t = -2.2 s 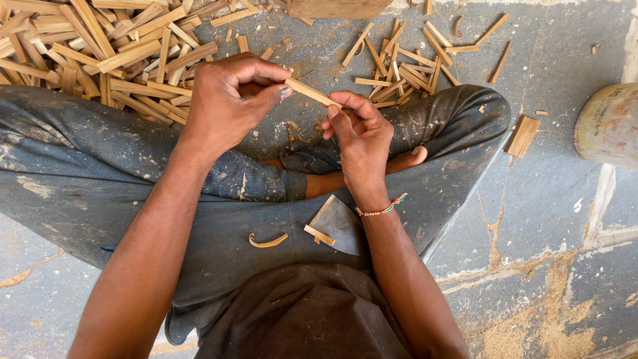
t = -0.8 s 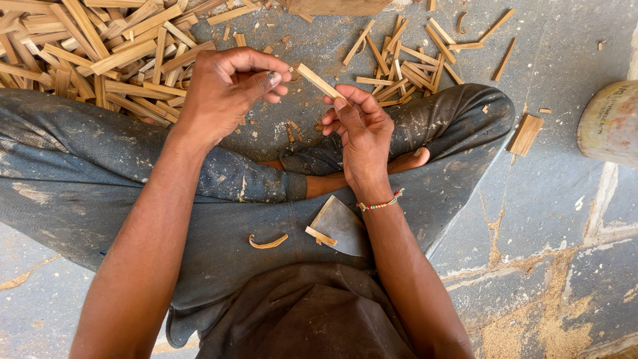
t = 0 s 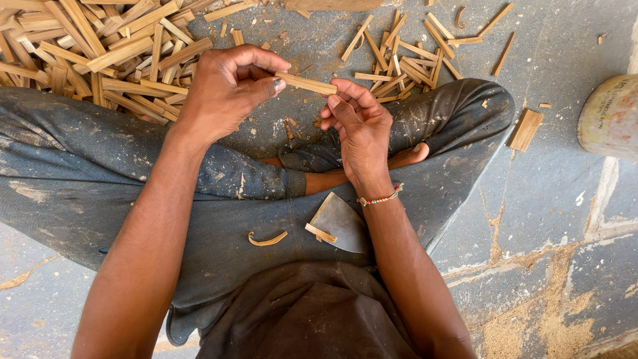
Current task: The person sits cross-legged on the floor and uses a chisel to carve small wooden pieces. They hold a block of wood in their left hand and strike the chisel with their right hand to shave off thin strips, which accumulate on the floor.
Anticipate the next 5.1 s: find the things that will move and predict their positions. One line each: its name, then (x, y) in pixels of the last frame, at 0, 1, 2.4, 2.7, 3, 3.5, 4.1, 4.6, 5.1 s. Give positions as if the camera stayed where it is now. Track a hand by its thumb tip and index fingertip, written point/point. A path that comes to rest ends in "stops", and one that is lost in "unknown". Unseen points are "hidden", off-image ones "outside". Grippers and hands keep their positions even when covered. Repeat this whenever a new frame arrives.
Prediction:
small thin wooden strip: (307, 85) (315, 100) (312, 94) outside outside outside outside outside outside
wide chisel with blue-banded wooden handle: (340, 225) (340, 225) (340, 225) (340, 225) (340, 225) (340, 225) (361, 249) (367, 251) (374, 248)
left hand: (282, 85)/(285, 68) (296, 119)/(297, 109) (300, 102)/(307, 89) outside outside outside outside outside outside
right hand: (334, 99)/(333, 83) (333, 96)/(329, 86) (330, 88)/(324, 91) (354, 78)/(337, 82) (359, 86)/(340, 89) (369, 99)/(348, 102) (401, 269)/(415, 259) (385, 284)/(412, 264) (391, 269)/(408, 262)

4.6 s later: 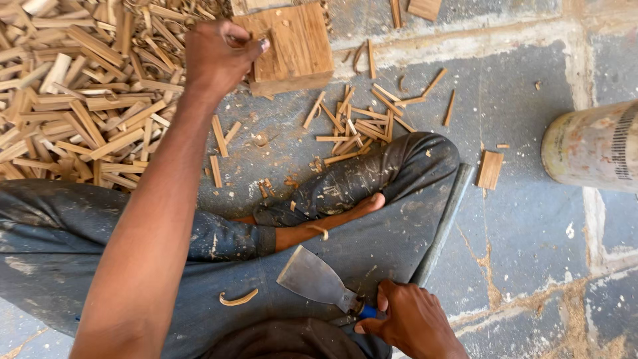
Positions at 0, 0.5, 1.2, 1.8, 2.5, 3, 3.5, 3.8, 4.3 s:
small thin wooden strip: (261, 40) (267, 57) (262, 61) stops
wide chisel with blue-banded wooden handle: (349, 301) (355, 298) (348, 147) (302, 153) (301, 151) (305, 152) (289, 133) (273, 94) (303, 139)
left hand: (260, 42)/(248, 39) (267, 86)/(261, 44) (274, 93)/(233, 47) (276, 90)/(247, 62) (276, 90)/(251, 65) (276, 94)/(254, 76) (269, 100)/(259, 96) (263, 91)/(258, 91) (273, 84)/(263, 93)
right hand: (362, 334)/(387, 311) (365, 318)/(384, 309) (333, 219)/(352, 170) (306, 194)/(307, 165) (307, 191)/(306, 164) (307, 186)/(307, 161) (281, 159)/(287, 141) (278, 134)/(278, 112) (302, 186)/(303, 161)

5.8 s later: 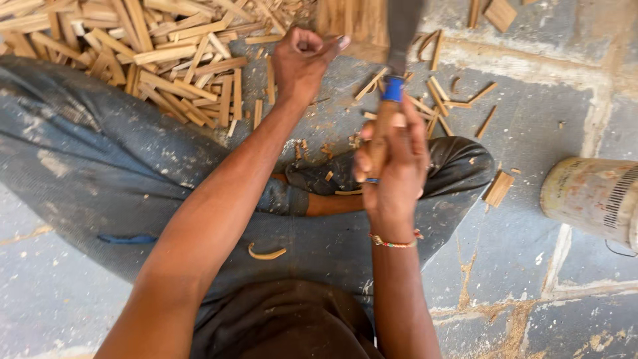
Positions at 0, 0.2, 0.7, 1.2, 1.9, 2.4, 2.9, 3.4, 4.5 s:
small thin wooden strip: (349, 17) (349, 17) (349, 17) (349, 17) (349, 17) (344, 14) (340, 11) (335, 8) (358, 11)
wide chisel with blue-banded wooden handle: (398, 64) (449, 94) (363, 59) (298, 79) (354, 110) (349, 87) (356, 56) (426, 150) (409, 148)
left hand: (342, 39)/(322, 47) (341, 41)/(325, 50) (340, 44)/(325, 48) (342, 44)/(328, 46) (339, 51)/(326, 45) (337, 57)/(321, 50) (338, 49)/(322, 53) (336, 29)/(347, 17) (351, 51)/(354, 40)
right hand: (397, 118)/(400, 92) (447, 138)/(440, 120) (354, 110)/(368, 83) (303, 149)/(315, 105) (357, 166)/(366, 133) (357, 130)/(359, 110) (371, 100)/(369, 73) (422, 194)/(427, 166) (400, 194)/(411, 168)

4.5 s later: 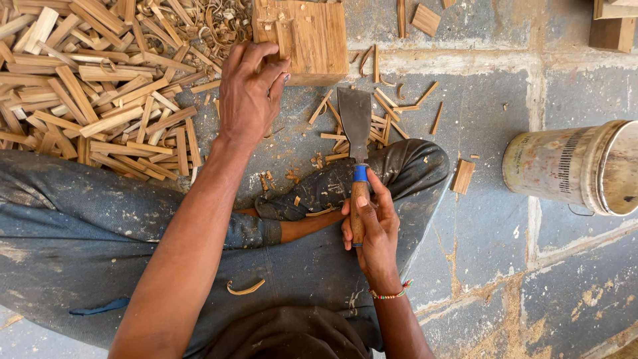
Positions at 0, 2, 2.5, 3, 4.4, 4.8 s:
small thin wooden strip: (282, 40) hidden hidden (260, 35) (278, 48) (279, 51)
wide chisel with blue-banded wooden handle: (359, 153) hidden hidden (337, 150) (318, 152) (300, 142)

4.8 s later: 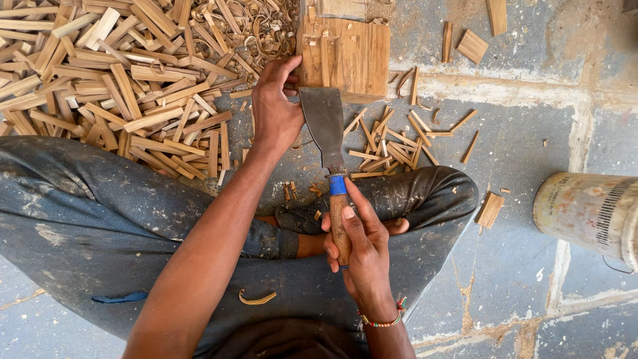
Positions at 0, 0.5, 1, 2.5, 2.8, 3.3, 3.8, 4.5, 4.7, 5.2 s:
wide chisel with blue-banded wooden handle: (334, 162) (334, 163) (333, 162) (336, 165) (331, 162) (325, 152) (313, 95) (327, 155) (330, 160) (319, 108)
left hand: (318, 94)/(300, 58) (318, 96)/(300, 59) (314, 96)/(299, 59) (309, 95)/(293, 73) (312, 94)/(293, 74) (310, 89)/(295, 71) (311, 88)/(295, 69) (305, 87)/(293, 70) (303, 87)/(294, 69) (310, 89)/(295, 71)
right hand: (349, 210)/(347, 179) (350, 208)/(347, 179) (349, 207)/(345, 178) (353, 211)/(349, 184) (349, 206)/(344, 179) (339, 191)/(336, 169) (331, 143)/(327, 121) (344, 200)/(340, 175) (345, 202)/(342, 176) (335, 142)/(330, 125)

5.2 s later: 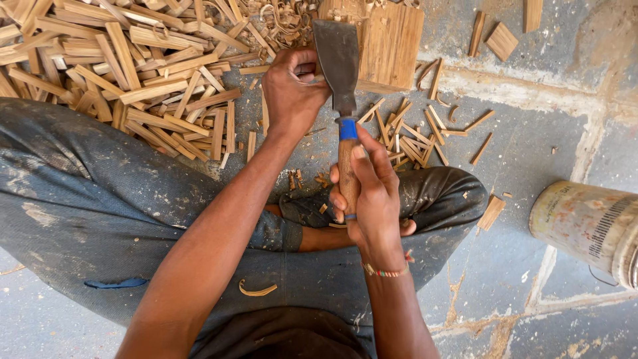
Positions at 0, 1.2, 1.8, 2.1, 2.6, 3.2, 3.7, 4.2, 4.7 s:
small thin wooden strip: hidden (345, 48) (347, 51) (344, 53) (342, 47) (345, 52) (340, 50) (334, 47) (329, 44)
wide chisel with blue-banded wooden handle: (345, 106) (445, 196) (443, 194) (442, 192) (439, 192) (432, 190) (349, 123) (346, 94) (453, 156)
left hand: (331, 78)/(317, 56) (340, 75)/(332, 74) (341, 76)/(333, 76) (345, 81)/(335, 75) (339, 75)/(337, 69) (344, 78)/(345, 65) (335, 76)/(322, 43) (341, 76)/(325, 55) (341, 68)/(327, 34)
right hand: (358, 147)/(353, 124) (440, 242)/(442, 213) (439, 239)/(440, 211) (438, 238)/(439, 210) (434, 237)/(436, 207) (424, 237)/(433, 206) (363, 170)/(360, 144) (360, 141)/(349, 120) (442, 209)/(433, 192)

